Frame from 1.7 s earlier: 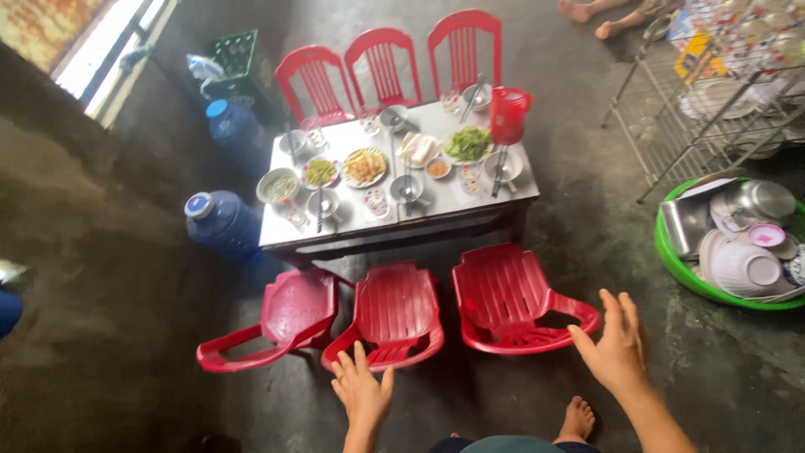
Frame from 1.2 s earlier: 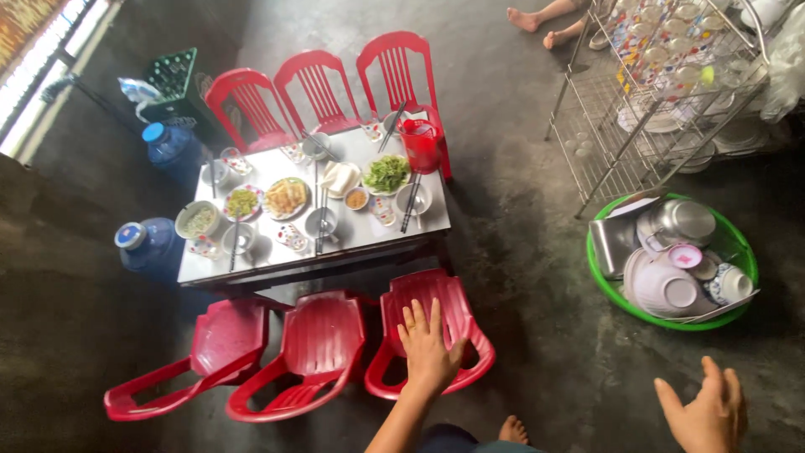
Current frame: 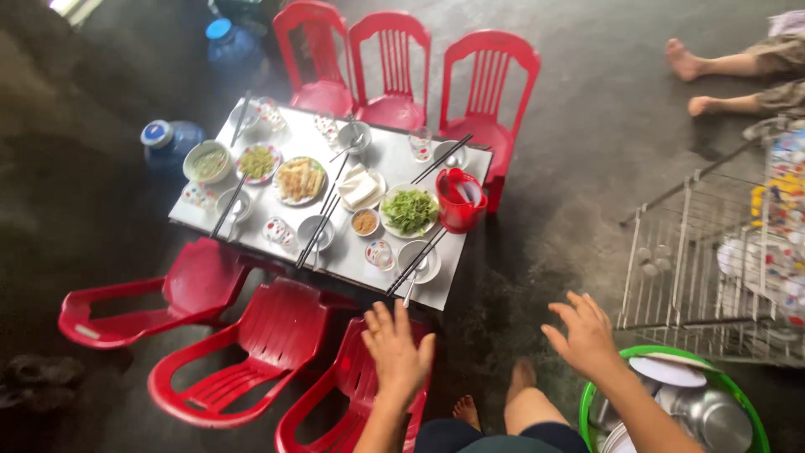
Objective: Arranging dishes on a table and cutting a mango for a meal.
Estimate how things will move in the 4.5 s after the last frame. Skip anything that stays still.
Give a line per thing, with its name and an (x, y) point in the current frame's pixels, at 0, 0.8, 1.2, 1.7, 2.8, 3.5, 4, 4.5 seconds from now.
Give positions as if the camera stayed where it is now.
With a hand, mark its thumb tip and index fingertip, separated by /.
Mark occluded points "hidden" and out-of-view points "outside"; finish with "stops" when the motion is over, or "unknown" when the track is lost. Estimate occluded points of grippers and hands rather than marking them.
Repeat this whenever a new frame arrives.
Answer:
white paper napkin: hidden hidden hidden hidden (492, 139) (459, 95) (434, 103) (421, 121)
drinking glass with colored dots: (420, 145) (420, 145) (420, 145) (420, 145) (420, 145) (420, 145) (420, 145) (411, 123)
left hand: (430, 337)/(396, 301) (452, 282)/(412, 258) (457, 280)/(417, 259) (458, 277)/(420, 261) (431, 218)/(405, 204) (410, 129)/(396, 126) (433, 116)/(411, 104) (419, 109)/(401, 95)
right hand: (546, 327)/(553, 304) (462, 193)/(463, 189) (455, 194)/(462, 190) (462, 191)/(464, 187) (507, 137)/(505, 136) (469, 88)/(469, 88) (440, 94)/(439, 94) (422, 108)/(420, 109)

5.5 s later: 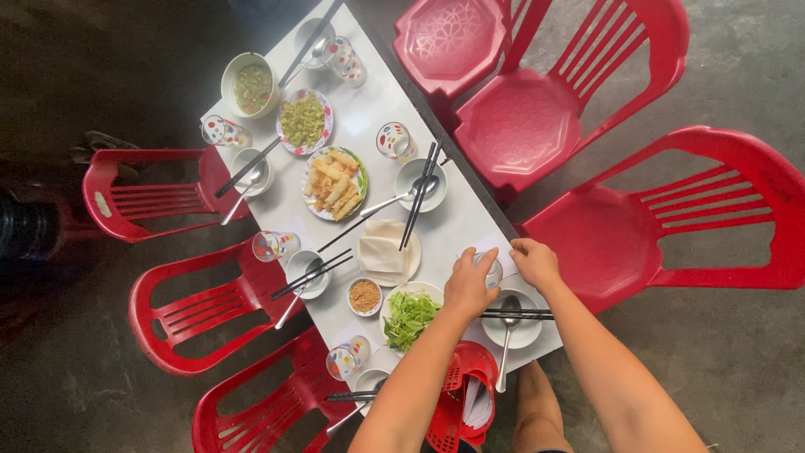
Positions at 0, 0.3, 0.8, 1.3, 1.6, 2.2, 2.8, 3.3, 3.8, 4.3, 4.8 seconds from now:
white paper napkin: (501, 258) (439, 265) stops
drinking glass with colored dots: (487, 268) (488, 268) (444, 263) stops
white paper napkin: hidden hidden hidden hidden hidden (421, 383) (415, 392) (385, 429) outside outside outside
left hand: (496, 293)/(496, 250) (498, 297)/(495, 247) (384, 329)/(357, 300) (351, 414)/(325, 391) outside/(302, 439) outside outside outside outside outside outside
right hand: (511, 251)/(514, 241) (522, 260)/(525, 250) (503, 289)/(505, 278) (420, 381)/(415, 374) (415, 381)/(409, 375) (425, 368)/(431, 367) (423, 380)/(424, 375) (408, 426)/(404, 420) outside outside outside

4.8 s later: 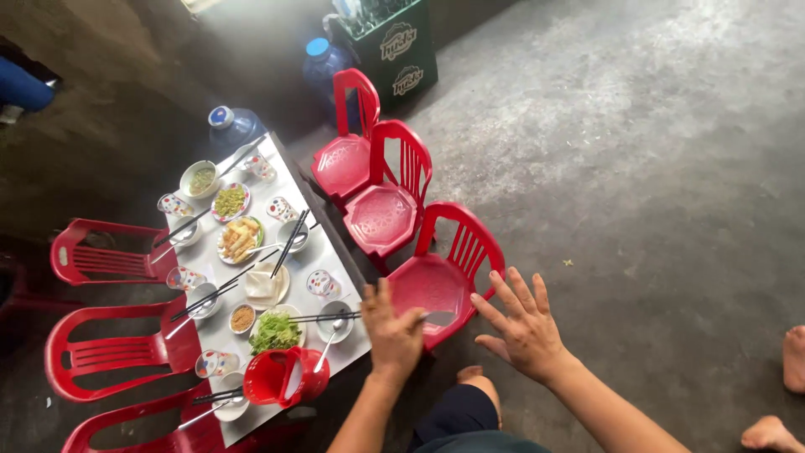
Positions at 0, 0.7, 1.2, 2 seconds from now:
white paper napkin: (436, 320) (646, 210) (552, 187) (430, 156)
left hand: (423, 321)/(422, 309) (621, 210)/(623, 201) (524, 219)/(520, 217) (446, 165)/(441, 162)
right hand: (482, 338)/(475, 298) (670, 223)/(675, 198) (657, 157)/(652, 121) (511, 101)/(493, 87)

